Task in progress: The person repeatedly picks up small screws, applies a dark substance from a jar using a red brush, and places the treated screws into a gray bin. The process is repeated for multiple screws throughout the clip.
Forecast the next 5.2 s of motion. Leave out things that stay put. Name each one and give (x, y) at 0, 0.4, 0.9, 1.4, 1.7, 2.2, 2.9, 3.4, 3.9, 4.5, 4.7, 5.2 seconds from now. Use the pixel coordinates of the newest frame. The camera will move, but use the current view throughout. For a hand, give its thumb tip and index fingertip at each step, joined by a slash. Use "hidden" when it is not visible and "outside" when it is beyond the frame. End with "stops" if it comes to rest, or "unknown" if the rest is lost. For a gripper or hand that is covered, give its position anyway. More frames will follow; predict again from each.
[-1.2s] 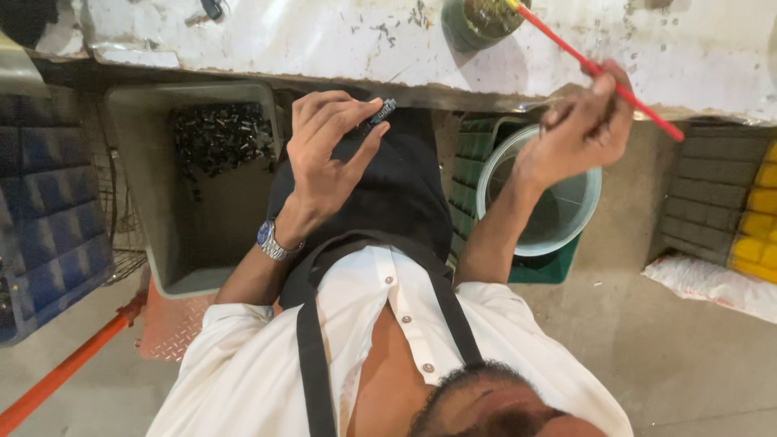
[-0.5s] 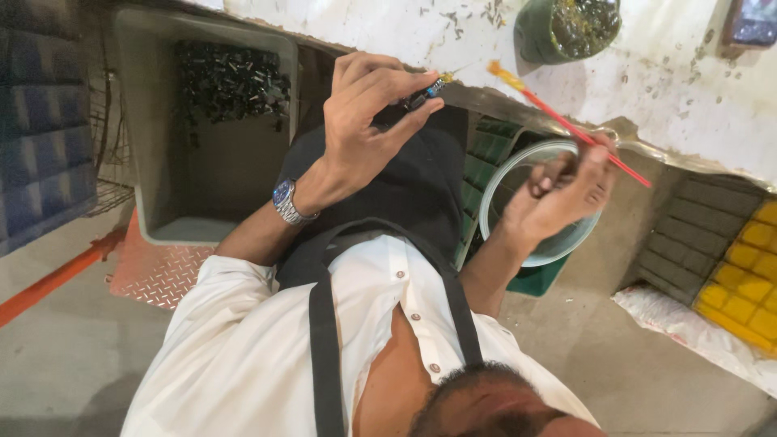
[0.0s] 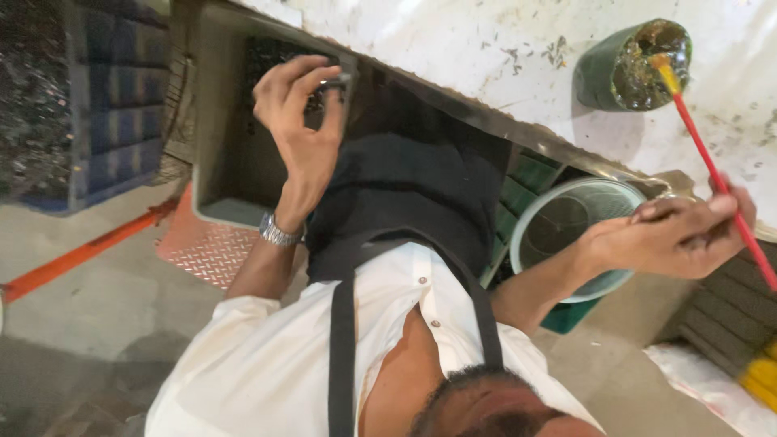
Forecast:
red brush with yellow tip: (715, 172) (678, 140) (678, 140) (678, 140) (678, 140) (678, 140) (678, 140) (742, 200) (632, 169) (698, 135) (693, 146) (695, 151)
small black and blue screw part with spring: hidden hidden (335, 38) (433, 63) (469, 70) (491, 91) (501, 126) (514, 88) (514, 102) (375, 75) hidden hidden
right hand: (728, 196)/(723, 183) (567, 143)/(570, 136) (473, 82)/(490, 42) (491, 58)/(503, 46) (531, 64)/(538, 63) (538, 82)/(542, 76) (580, 147)/(594, 144) (752, 230)/(740, 208) (668, 202)/(657, 186) (733, 178)/(727, 159) (683, 156)/(704, 140) (490, 118)/(520, 81)

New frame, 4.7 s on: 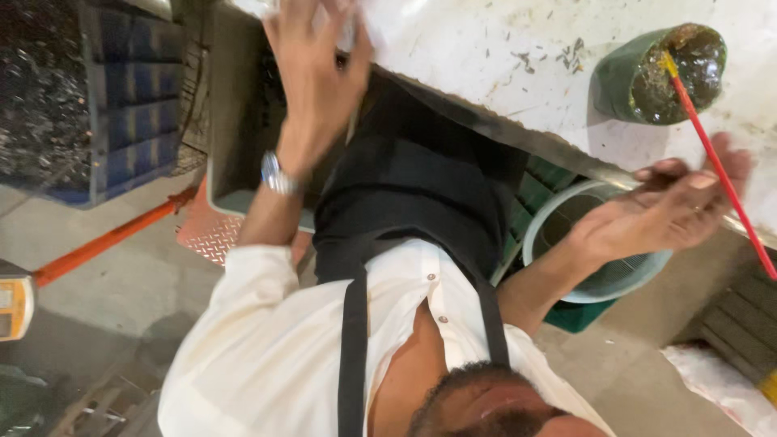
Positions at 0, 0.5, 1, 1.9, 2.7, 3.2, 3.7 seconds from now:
red brush with yellow tip: (719, 168) (721, 171) (721, 171) (721, 171) (638, 171) (730, 168) (722, 169)
small black and blue screw part with spring: hidden outside (465, 82) (498, 135) (505, 112) (364, 94) hidden
left hand: (364, 22)/outside (380, 2)/outside (459, 99)/(469, 63) (502, 147)/(506, 113) (508, 129)/(510, 93) (359, 108)/(355, 77) (393, 8)/outside
right hand: (708, 175)/(735, 156) (494, 127)/(527, 89) (515, 141)/(521, 127) (619, 154)/(633, 149) (671, 201)/(660, 181) (737, 188)/(736, 170) (474, 99)/(494, 62)

